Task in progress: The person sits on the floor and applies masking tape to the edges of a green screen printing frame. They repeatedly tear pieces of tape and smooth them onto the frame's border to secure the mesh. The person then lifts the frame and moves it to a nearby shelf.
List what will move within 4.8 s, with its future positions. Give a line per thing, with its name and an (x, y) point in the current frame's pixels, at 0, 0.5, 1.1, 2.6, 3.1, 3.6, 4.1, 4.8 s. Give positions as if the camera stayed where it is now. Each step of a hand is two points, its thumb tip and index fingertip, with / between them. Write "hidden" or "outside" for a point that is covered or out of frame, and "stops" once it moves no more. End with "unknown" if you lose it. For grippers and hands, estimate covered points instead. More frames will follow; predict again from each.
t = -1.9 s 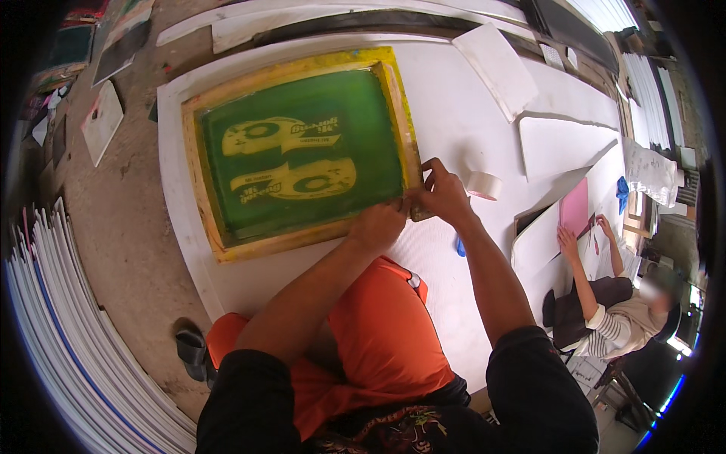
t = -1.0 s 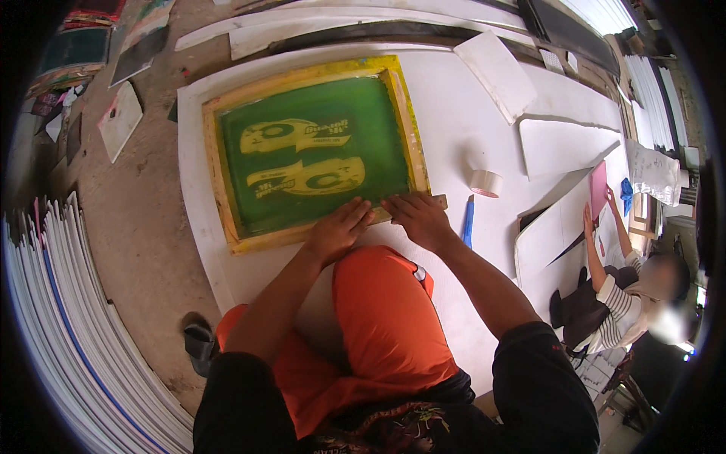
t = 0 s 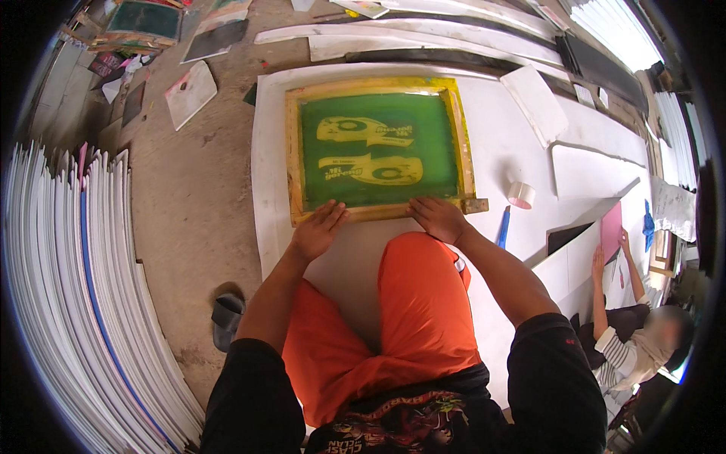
left hand: (333, 228)/(344, 213) (351, 223)/(361, 205) (296, 217)/(285, 199) (304, 200)/(292, 202) (304, 202)/(293, 203) (303, 201)/(292, 203) (301, 201)/(290, 201) (332, 227)/(323, 203)
right hand: (420, 224)/(407, 209) (396, 222)/(376, 213) (343, 235)/(333, 210) (310, 227)/(317, 206) (313, 231)/(318, 201) (311, 231)/(318, 211) (360, 206)/(380, 213) (430, 223)/(440, 207)

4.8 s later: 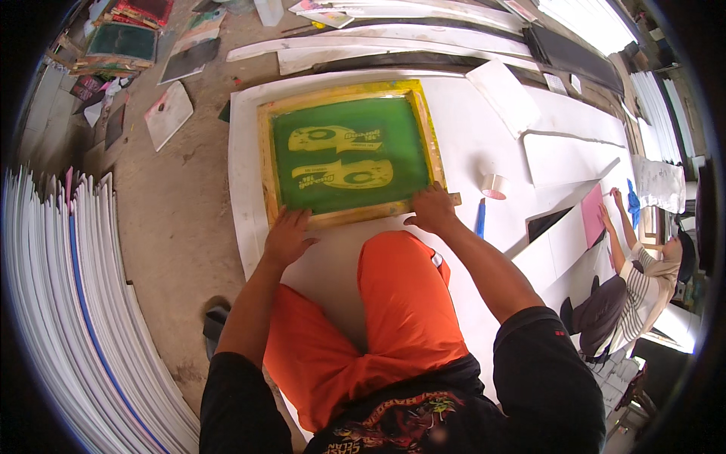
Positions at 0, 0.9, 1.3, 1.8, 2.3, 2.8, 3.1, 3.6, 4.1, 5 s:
green screen printing frame with wooden border: (348, 153) (348, 153) (348, 153) (348, 153) (348, 153) (348, 153) (348, 153) (348, 153) (348, 153) (314, 130)
left hand: (313, 233)/(302, 210) (314, 235)/(304, 216) (315, 234)/(303, 217) (314, 233)/(301, 217) (314, 234)/(301, 218) (314, 235)/(302, 217) (313, 234)/(304, 216) (311, 234)/(305, 213) (307, 234)/(301, 213) (329, 175)/(317, 179)
right hand: (409, 222)/(417, 206) (421, 211)/(425, 198) (427, 188)/(437, 181) (423, 189)/(444, 181) (432, 182)/(440, 181) (432, 182)/(444, 174) (432, 175)/(449, 174) (433, 186)/(446, 178) (431, 178)/(444, 164) (382, 161)/(393, 171)

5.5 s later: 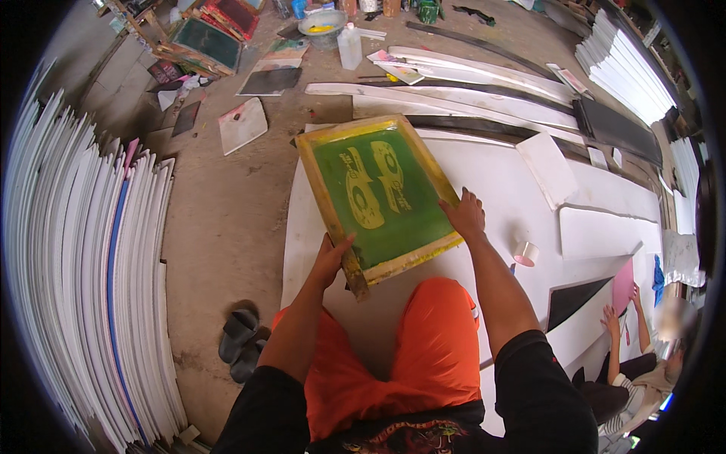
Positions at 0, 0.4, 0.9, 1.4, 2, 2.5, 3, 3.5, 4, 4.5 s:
green screen printing frame with wooden border: (381, 194) (380, 196) (395, 200) stops
roll of clear tape: (526, 253) (526, 253) (526, 253) (526, 253) (525, 252) (496, 255) (415, 333) (430, 385) (428, 418) (419, 438)
left hand: (352, 235)/(344, 230) (350, 243)/(336, 244) (350, 233)/(334, 229) (335, 236)/(319, 228) (339, 250)/(333, 245) (381, 251)/(390, 254) (381, 282)/(390, 272) (391, 320)/(396, 306) (386, 339)/(391, 315) (373, 356)/(383, 344)
right hand: (441, 205)/(463, 192) (452, 215)/(461, 207) (453, 238)/(465, 233) (475, 250)/(485, 240) (522, 260)/(534, 243) (494, 255)/(500, 236) (436, 312)/(438, 286) (447, 347)/(457, 332) (436, 390)/(439, 378) (433, 399)/(431, 399)

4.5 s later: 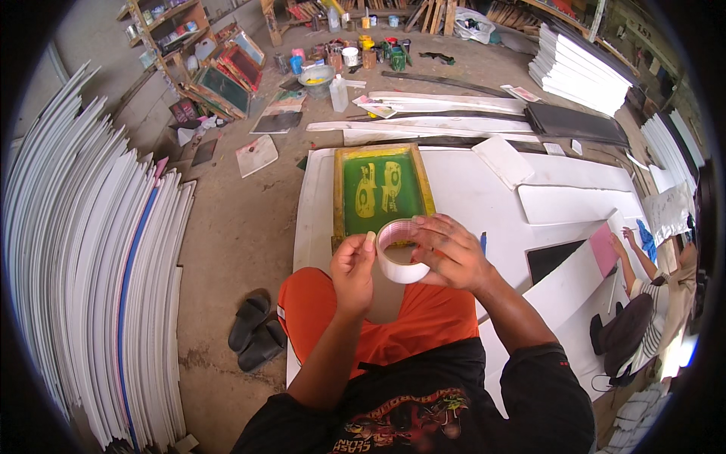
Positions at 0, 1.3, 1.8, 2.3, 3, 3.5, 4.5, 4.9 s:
roll of clear tape: (403, 251) (438, 254) (449, 264) (446, 255) (432, 246) (433, 224) (449, 234) (451, 233)
left hand: (367, 242)/(373, 235) (325, 250)/(331, 253) (317, 262)/(323, 267) (293, 263)/(298, 267) (271, 256)/(277, 260) (279, 234)/(284, 239) (331, 247)/(329, 250) (331, 248)/(329, 251)
right hand: (418, 271)/(412, 252) (449, 269)/(445, 238) (453, 281)/(448, 251) (448, 274)/(443, 242) (436, 260)/(432, 224) (437, 239)/(433, 208) (445, 251)/(446, 235) (445, 251)/(446, 235)

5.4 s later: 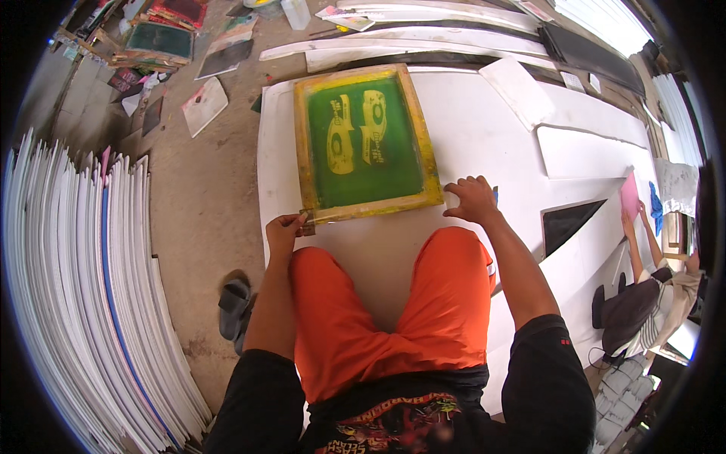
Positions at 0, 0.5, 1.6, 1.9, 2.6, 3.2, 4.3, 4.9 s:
roll of clear tape: (453, 200) (449, 193) (447, 194) (488, 187) stops
blue utility knife: (496, 196) (496, 196) (496, 196) (483, 195) (446, 193) (445, 208) (456, 199) (456, 201)
strip of clear tape: hidden hidden hidden hidden hidden hidden (363, 200) (336, 189)
left hand: (303, 215)/(300, 219) (301, 214)/(298, 216) (302, 214)/(297, 214) (301, 214)/(297, 214) (302, 212)/(298, 212) (303, 211)/(298, 211) (288, 194)/(285, 193) (268, 193)/(267, 192)
right hand: (447, 215)/(449, 192) (450, 201)/(450, 185) (448, 209)/(446, 182) (482, 195)/(490, 177) (454, 202)/(448, 192) (450, 212)/(455, 201) (457, 200)/(471, 190) (397, 194)/(396, 191)

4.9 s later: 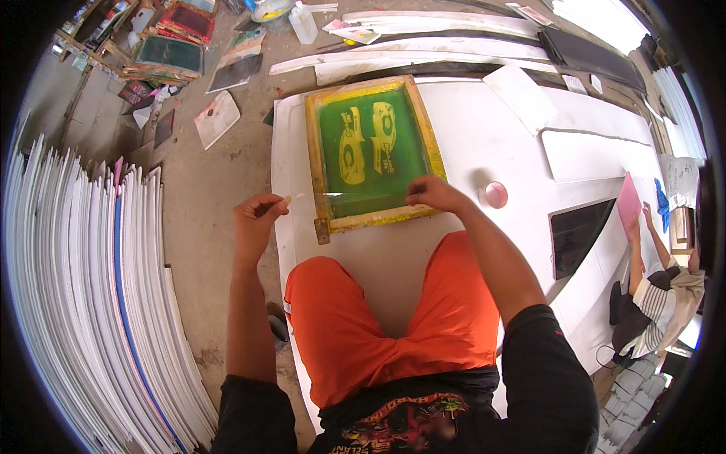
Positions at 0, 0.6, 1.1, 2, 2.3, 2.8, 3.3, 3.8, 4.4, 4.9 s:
strip of clear tape: (349, 197) (381, 203) (383, 209) (387, 208) (389, 210) (385, 211) (383, 215) stops
left hand: (284, 202)/(283, 201) (309, 205)/(310, 207) (314, 210)/(313, 212) (320, 209)/(317, 212) (322, 214)/(315, 215) (332, 212)/(320, 209) (331, 216)/(317, 211) (334, 216)/(320, 211) stops
right hand: (408, 202)/(407, 199) (452, 192)/(449, 188) (451, 192)/(453, 188) (452, 187)/(456, 183) (454, 190)/(452, 183) (451, 192)/(439, 195) (449, 197)/(436, 201) (451, 200)/(437, 202) (447, 202)/(435, 204) (444, 202)/(437, 204)

